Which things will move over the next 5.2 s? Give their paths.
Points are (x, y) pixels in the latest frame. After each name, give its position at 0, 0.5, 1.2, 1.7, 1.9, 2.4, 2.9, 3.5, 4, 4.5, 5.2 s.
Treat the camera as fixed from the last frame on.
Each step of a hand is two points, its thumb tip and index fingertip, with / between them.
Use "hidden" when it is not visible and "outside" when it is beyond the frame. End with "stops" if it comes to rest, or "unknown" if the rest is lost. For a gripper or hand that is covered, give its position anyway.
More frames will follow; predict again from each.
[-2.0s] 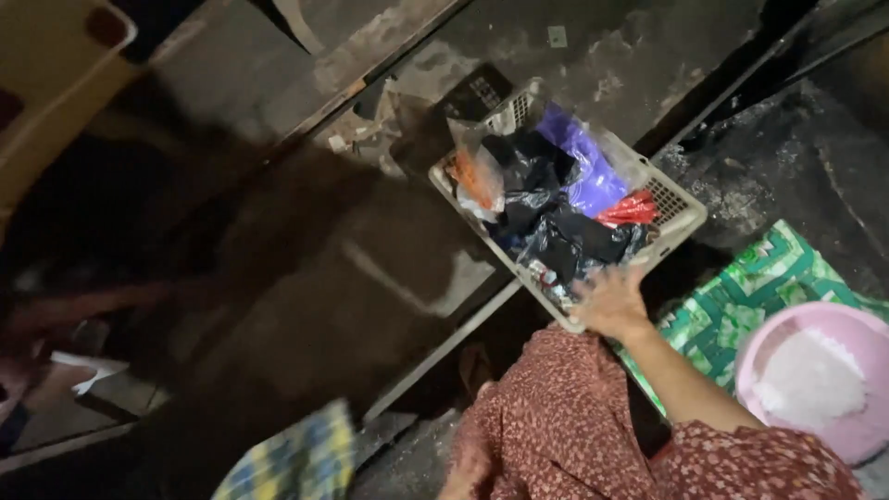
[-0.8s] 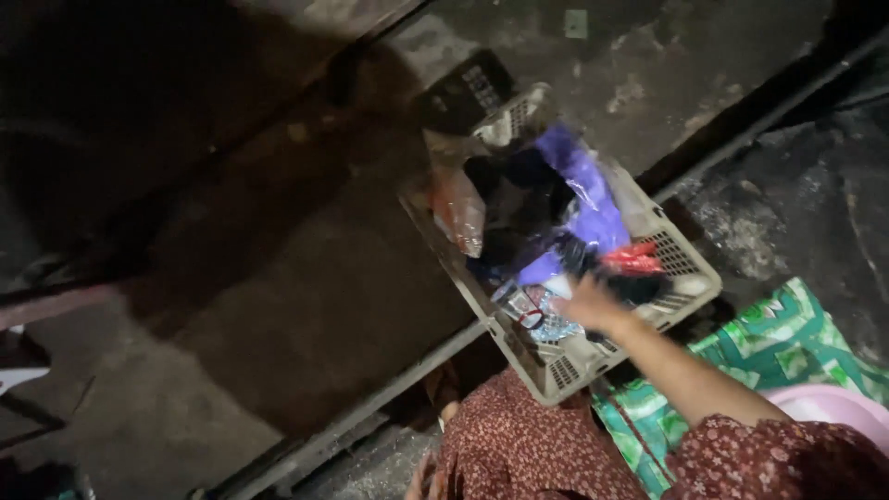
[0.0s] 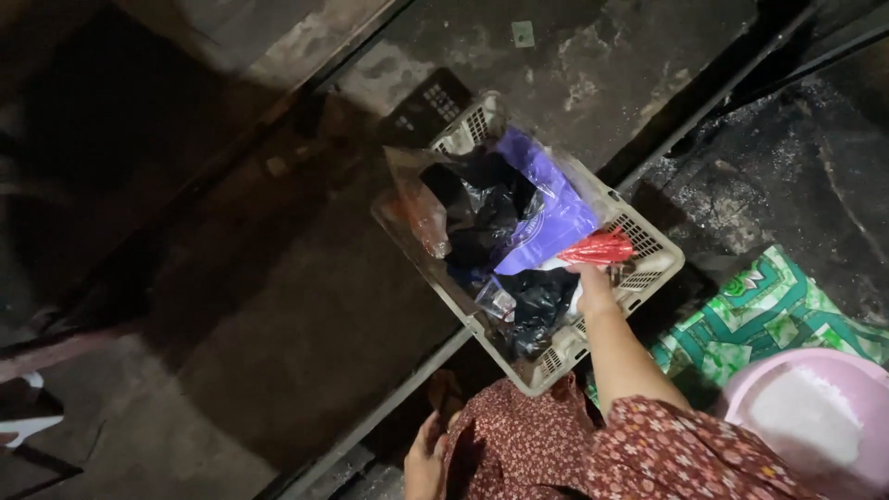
black plastic bag: (535, 306) (547, 338) (507, 308) (548, 296) (531, 301) (573, 431) stops
translucent plastic bag: hidden hidden (466, 240) (478, 228) (439, 210) (495, 232) (529, 252) (520, 266) (499, 280) (605, 348) (444, 348)
flat stack of white plastic bags: (569, 275) (599, 299) (478, 247) (504, 275) (465, 255) stops
bundle of red plastic ties: (597, 250) (609, 299) (599, 327) (634, 279) (631, 274) (712, 304) stops
left hand: (444, 438)/(437, 413) (491, 346)/(486, 346) (468, 277)/(457, 279) (481, 247)/(471, 247) (410, 238)/(396, 244) (561, 336)/(469, 257) (543, 284)/(472, 225) (520, 334)/(497, 332) (506, 348)/(490, 348) (411, 323)/(398, 302) (390, 390)/(380, 395)
right hand: (566, 268)/(571, 264) (605, 326)/(608, 327) (559, 303)/(524, 308) (625, 286)/(615, 273) (587, 297)/(580, 291) (559, 218)/(566, 205) (568, 220)/(553, 241) (494, 331)/(502, 299) (476, 344)/(482, 326) (649, 302)/(625, 308) (537, 361)/(538, 352)

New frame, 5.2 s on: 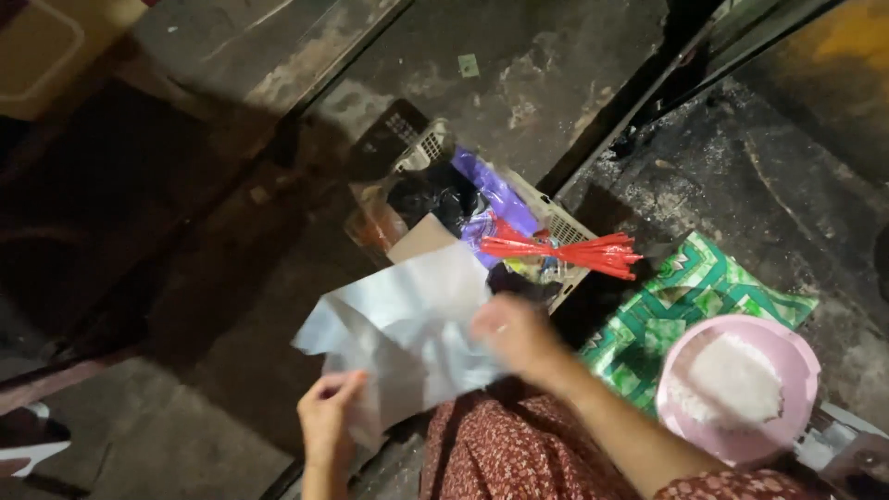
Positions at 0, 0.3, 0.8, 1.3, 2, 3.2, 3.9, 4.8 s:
translucent plastic bag: (403, 333) (395, 353) (403, 355) (386, 351) (441, 392) (415, 309) (348, 427) outside
bundle of red plastic ties: (560, 251) (560, 251) (560, 251) (514, 283) (429, 378) (390, 283) (363, 337) hidden
single red plastic tie: hidden hidden hidden hidden hidden (451, 242) hidden outside
left hand: (362, 376)/(354, 381) (432, 392)/(386, 377) (402, 386)/(384, 389) (364, 377)/(380, 349) (462, 335)/(459, 350) (402, 315)/(409, 288) (368, 474)/(299, 481) outside
right hand: (475, 333)/(476, 327) (442, 363)/(443, 365) (465, 294)/(468, 294) (544, 307)/(557, 277) (538, 287)/(533, 281) (481, 160)/(490, 161) (364, 474)/(355, 429) outside

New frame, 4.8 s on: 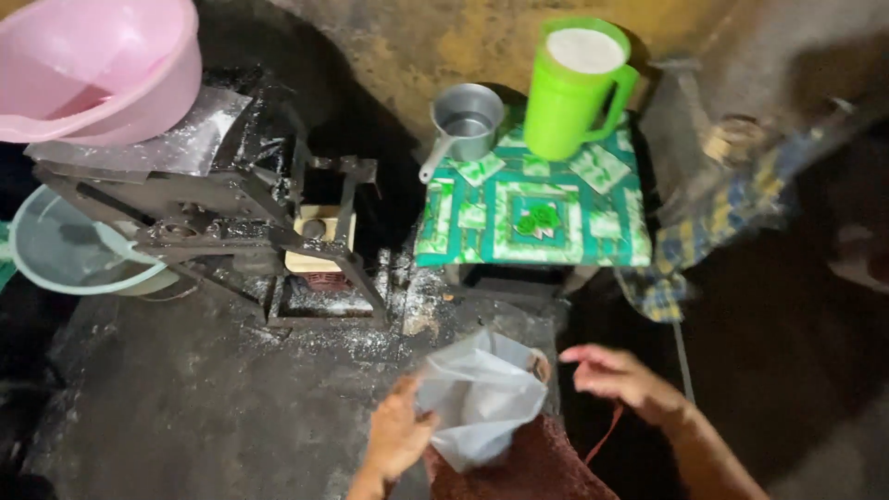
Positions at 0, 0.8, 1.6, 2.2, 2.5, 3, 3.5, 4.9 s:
translucent plastic bag: (479, 396) (500, 168) (507, 173) (523, 122) (529, 138) (522, 97) (510, 93) (514, 135)
single red plastic tie: (606, 431) hidden (640, 281) (658, 225) (658, 206) (670, 176) (680, 171) (669, 54)
green plastic pitcher: (576, 90) (585, 71) (639, 175) (617, 135) (625, 110) (640, 87) (619, 104) (575, 23)
left hand: (440, 416)/(428, 369) (463, 148)/(470, 128) (526, 148)/(547, 102) (582, 157)/(589, 86) (562, 117)/(572, 43) (522, 94)/(525, 17) (515, 98)/(513, 19) (538, 114)/(508, 51)
right hand: (578, 383)/(561, 361) (655, 106)/(632, 118) (695, 260)/(718, 231) (700, 180)/(698, 176) (707, 162)/(729, 132) (738, 130)/(765, 82) (733, 115)/(739, 60) outside

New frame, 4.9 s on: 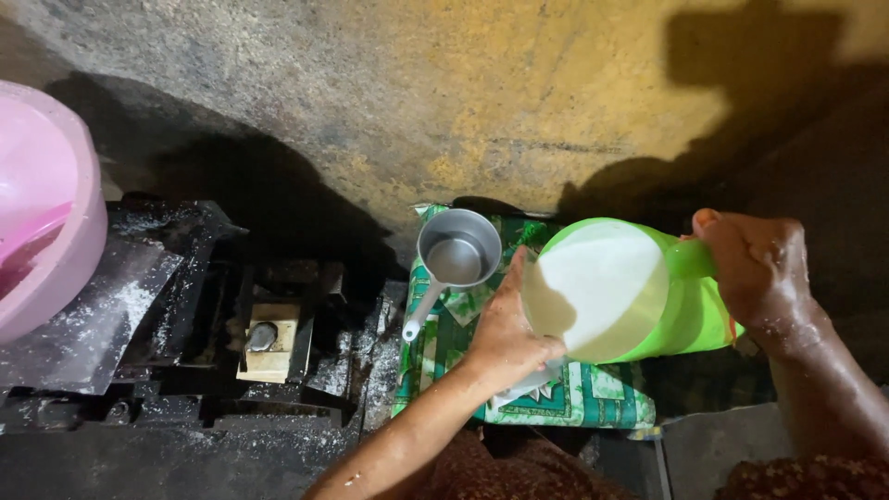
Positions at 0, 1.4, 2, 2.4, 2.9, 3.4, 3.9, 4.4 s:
translucent plastic bag: (528, 368) (523, 346) (527, 343) (531, 337) (548, 325) (532, 322) (534, 320) (534, 335)
single red plastic tie: (732, 329) (744, 275) (714, 242) (738, 236) hidden hidden hidden (608, 384)
green plastic pitcher: (625, 292) (641, 259) (655, 212) (665, 205) (711, 164) (605, 225) (618, 222) (618, 222)
left hand: (559, 351)/(518, 245) (531, 327)/(505, 243) (528, 330)/(504, 246) (530, 329)/(506, 249) (531, 326)/(509, 249) (493, 332)/(485, 253) (489, 327)/(490, 252) (489, 307)/(510, 267)
right hand: (709, 229)/(747, 269) (574, 227)/(597, 250) (527, 254)/(571, 294) (535, 267)/(584, 302) (630, 277)/(698, 310) (701, 221)/(683, 236) (594, 368)/(589, 280) (573, 326)/(581, 310)

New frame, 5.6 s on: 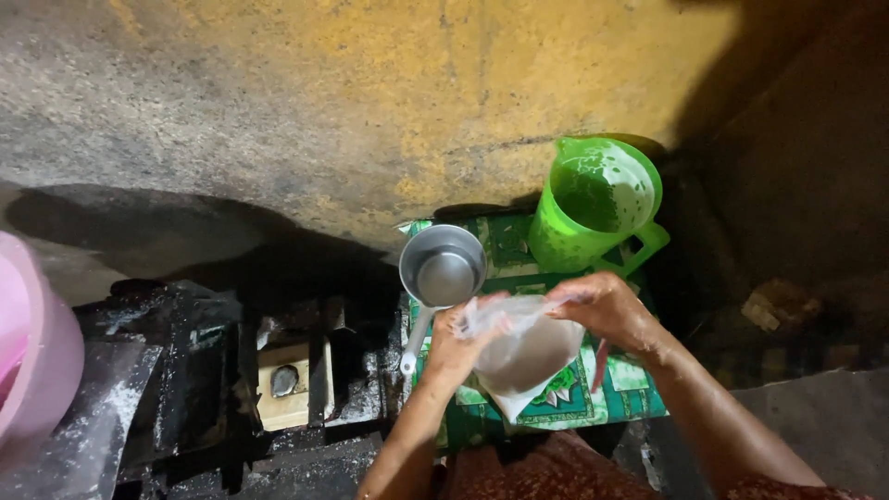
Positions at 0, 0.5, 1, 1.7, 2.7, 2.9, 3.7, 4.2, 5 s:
translucent plastic bag: (524, 351) (523, 366) (511, 356) (515, 368) (509, 354) (509, 354) (508, 355) (499, 343) (514, 358)
single red plastic tie: (600, 364) (582, 376) (573, 364) (519, 377) (522, 331) (456, 374) (508, 322) (521, 310) (543, 290)
left hand: (515, 328)/(504, 307) (525, 331)/(519, 338) (513, 316)/(507, 320) (508, 327)/(505, 328) (490, 351)/(505, 344) (500, 386)/(512, 365) (501, 338)/(498, 313) (517, 361)/(525, 356) (520, 351)/(529, 345)
right hand: (547, 323)/(536, 313) (519, 325)/(516, 311) (551, 286)/(523, 259) (494, 288)/(467, 266) (518, 402)/(516, 415) (512, 423)/(513, 428) (551, 380)/(512, 372) (513, 406)/(505, 415) (546, 303)/(552, 313)

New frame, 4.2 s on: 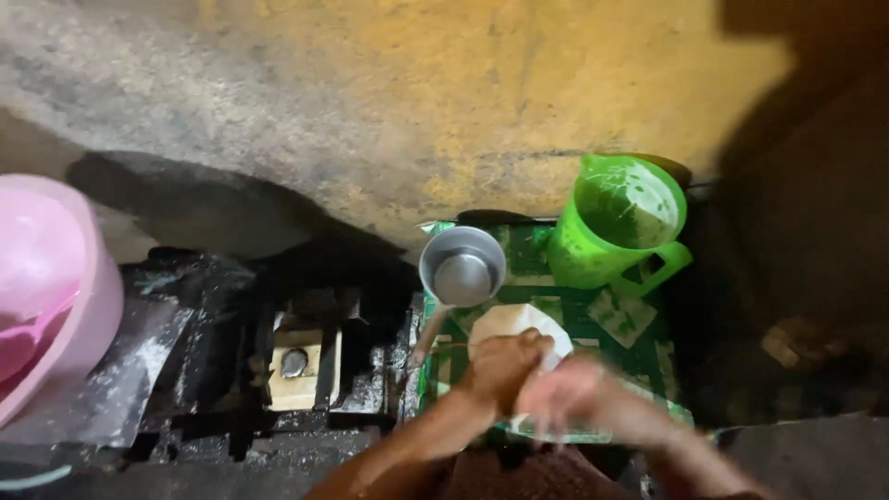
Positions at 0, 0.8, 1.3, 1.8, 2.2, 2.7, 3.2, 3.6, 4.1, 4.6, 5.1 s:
translucent plastic bag: (520, 347) (534, 362) (530, 349) (534, 358) (526, 358) (526, 355) (532, 353) (534, 348) (536, 353) (536, 363) (543, 354)
single red plastic tie: (547, 316) (571, 298) (565, 314) (559, 329) (511, 275) (524, 286) (561, 330) (549, 288) (531, 298) (567, 359) (539, 270)
left hand: (536, 366)/(544, 363) (541, 356)/(551, 351) (555, 371)/(558, 362) (537, 366)/(558, 359) (513, 298)/(521, 296) (539, 378)/(556, 385) (540, 361)/(556, 362) (542, 308)/(551, 313) (553, 365)/(558, 365) (540, 355)/(559, 354) (562, 314)/(555, 316)
right hand: (530, 409)/(521, 418) (573, 311)/(578, 322) (570, 385)/(549, 362) (554, 304)/(549, 310) (548, 354)/(535, 367) (542, 333)/(532, 319) (547, 311)/(549, 330) (526, 397)/(519, 399) (562, 323)/(557, 330) (566, 309)/(575, 331) (597, 294)/(592, 279)

